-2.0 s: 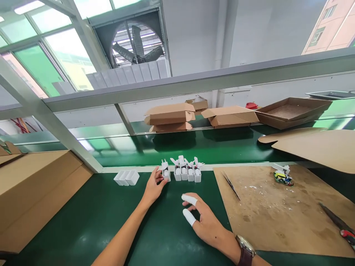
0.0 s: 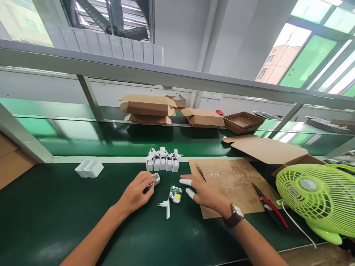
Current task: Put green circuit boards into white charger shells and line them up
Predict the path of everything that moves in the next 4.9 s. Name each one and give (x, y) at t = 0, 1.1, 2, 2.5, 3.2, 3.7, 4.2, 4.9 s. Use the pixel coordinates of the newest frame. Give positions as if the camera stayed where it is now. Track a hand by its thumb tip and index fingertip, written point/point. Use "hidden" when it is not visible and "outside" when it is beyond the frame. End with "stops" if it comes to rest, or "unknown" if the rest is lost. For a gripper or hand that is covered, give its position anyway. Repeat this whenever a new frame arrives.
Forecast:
white charger shell: (155, 180) (157, 176) (159, 176) (161, 175) (163, 175) (154, 180) (145, 184) (159, 173)
green circuit board with plug: (175, 194) (169, 177) (166, 180) (166, 181) (168, 180) hidden hidden (161, 180)
left hand: (152, 183)/(158, 181) (156, 193)/(157, 169) (154, 193)/(162, 170) stops
right hand: (189, 191)/(180, 182) (177, 184)/(175, 168) (176, 188)/(169, 173) (178, 191)/(169, 176) (176, 188)/(169, 173) (140, 200)/(156, 184) (170, 192)/(161, 185) (169, 189)/(162, 181)

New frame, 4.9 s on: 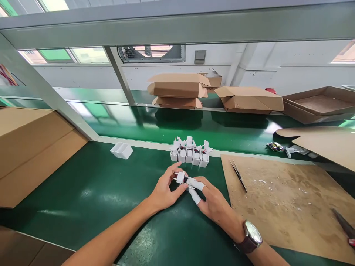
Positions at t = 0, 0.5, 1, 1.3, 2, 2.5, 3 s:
white charger shell: (183, 180) (188, 183) (191, 187) (191, 189) (178, 180) (162, 152) (168, 155)
left hand: (186, 184)/(182, 163) (186, 185)/(183, 165) (192, 199)/(188, 174) (192, 200)/(186, 173) (182, 182)/(178, 161) (165, 157)/(156, 141) (169, 159)/(162, 146)
right hand: (195, 191)/(187, 181) (195, 191)/(191, 178) (196, 186)/(188, 179) (194, 188)/(187, 182) (194, 189)/(190, 180) (203, 172)/(209, 159) (200, 172)/(201, 158)

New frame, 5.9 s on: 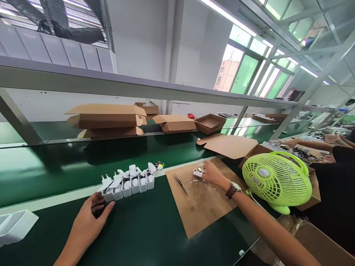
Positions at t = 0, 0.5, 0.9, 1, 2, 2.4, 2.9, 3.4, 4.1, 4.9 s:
white charger shell: (19, 225) (19, 225) (19, 225) (19, 225) (18, 226) (105, 203) (128, 219) (130, 217) (134, 222) (134, 222)
green circuit board with plug: (160, 166) (154, 166) (179, 179) (176, 189) (195, 181) (170, 208) (149, 212) (145, 205) (140, 215) (140, 214)
left hand: (114, 199)/(100, 191) (107, 201)/(99, 191) (106, 205)/(98, 193) (106, 206)/(98, 193) (17, 232)/(10, 234) (108, 215)/(99, 221) (134, 231)/(126, 201) (132, 226)/(125, 199) (136, 226)/(131, 201) (137, 226)/(132, 201)
right hand: (195, 171)/(200, 172) (147, 166)/(148, 161) (178, 180)/(174, 173) (178, 191)/(173, 182) (200, 184)/(192, 181) (173, 212)/(166, 209) (160, 215)/(148, 200) (157, 209)/(150, 195) (155, 218)/(142, 206) (153, 217)/(143, 202)

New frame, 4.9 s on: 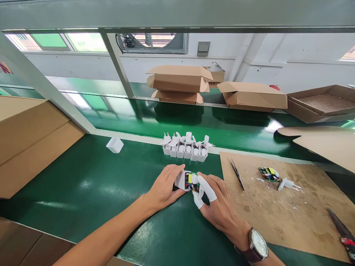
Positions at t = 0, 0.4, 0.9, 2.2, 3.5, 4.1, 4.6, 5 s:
white charger shell: (182, 180) (182, 180) (188, 184) (184, 178) (192, 181) (148, 150) (138, 146) (138, 146)
left hand: (185, 187)/(185, 166) (185, 186)/(186, 166) (186, 192)/(188, 167) (182, 179)/(182, 164) (185, 188)/(185, 167) (155, 152)/(140, 137) (165, 158)/(166, 149) (169, 160)/(173, 152)
right hand: (202, 190)/(197, 174) (204, 192)/(195, 176) (201, 192)/(199, 174) (193, 186)/(184, 175) (196, 179)/(188, 175) (192, 185)/(186, 180) (192, 187)/(186, 182) (193, 191)/(185, 187)

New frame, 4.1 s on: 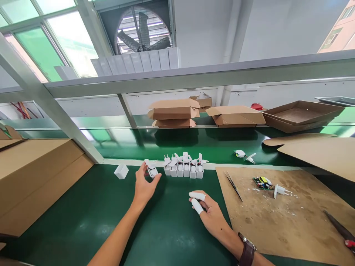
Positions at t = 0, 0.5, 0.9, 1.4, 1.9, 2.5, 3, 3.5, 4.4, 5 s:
white charger with loose plug cap: (174, 171) (174, 171) (174, 171) (174, 171) (174, 171) (174, 171) (174, 171) (168, 149) (155, 149) (155, 149)
row of white chargers: (190, 171) (190, 171) (190, 171) (190, 171) (190, 171) (190, 171) (190, 171) (180, 147) (167, 148) (167, 148)
white charger shell: (168, 170) (168, 170) (168, 170) (168, 170) (168, 168) (156, 170) (153, 170) (153, 170) (152, 171) (181, 169)
white charger shell: (152, 171) (142, 169) (142, 169) (142, 169) (142, 169) (142, 169) (142, 169) (142, 169) (142, 169) (176, 166)
green circuit board with plug: (240, 154) (240, 154) (240, 154) (240, 154) (240, 154) (240, 154) (240, 154) (224, 175) (194, 215) (218, 228)
left hand: (158, 173)/(145, 161) (167, 177)/(167, 169) (171, 179)/(173, 171) (176, 183)/(178, 171) (173, 180)/(172, 168) (156, 171)/(153, 170) (178, 175)/(170, 162) (173, 151)/(162, 144) (151, 168)/(130, 157) (184, 171)/(170, 156)
right hand: (192, 199)/(187, 196) (193, 202)/(187, 198) (193, 206)/(186, 202) (194, 207)/(186, 204) (193, 208)/(186, 204) (193, 206)/(185, 202) (200, 174)/(197, 167) unknown

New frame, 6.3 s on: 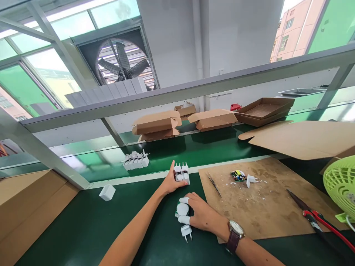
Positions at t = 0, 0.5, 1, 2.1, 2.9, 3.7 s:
white charger shell: (107, 192) (107, 192) (137, 188) (167, 197) (170, 202) (171, 205)
green circuit board with plug: (182, 210) (173, 216) (175, 210) (175, 198) (164, 190) (163, 192)
left hand: (188, 182)/(172, 160) (162, 186)/(151, 168) (134, 193)/(134, 183) (144, 256)/(148, 254) (174, 209)/(171, 190) (174, 208)/(173, 191)
right hand: (182, 216)/(181, 209) (179, 209)/(178, 206) (187, 215)/(178, 213) (188, 203)/(183, 189) (186, 203)/(179, 187) (187, 206)/(175, 189)

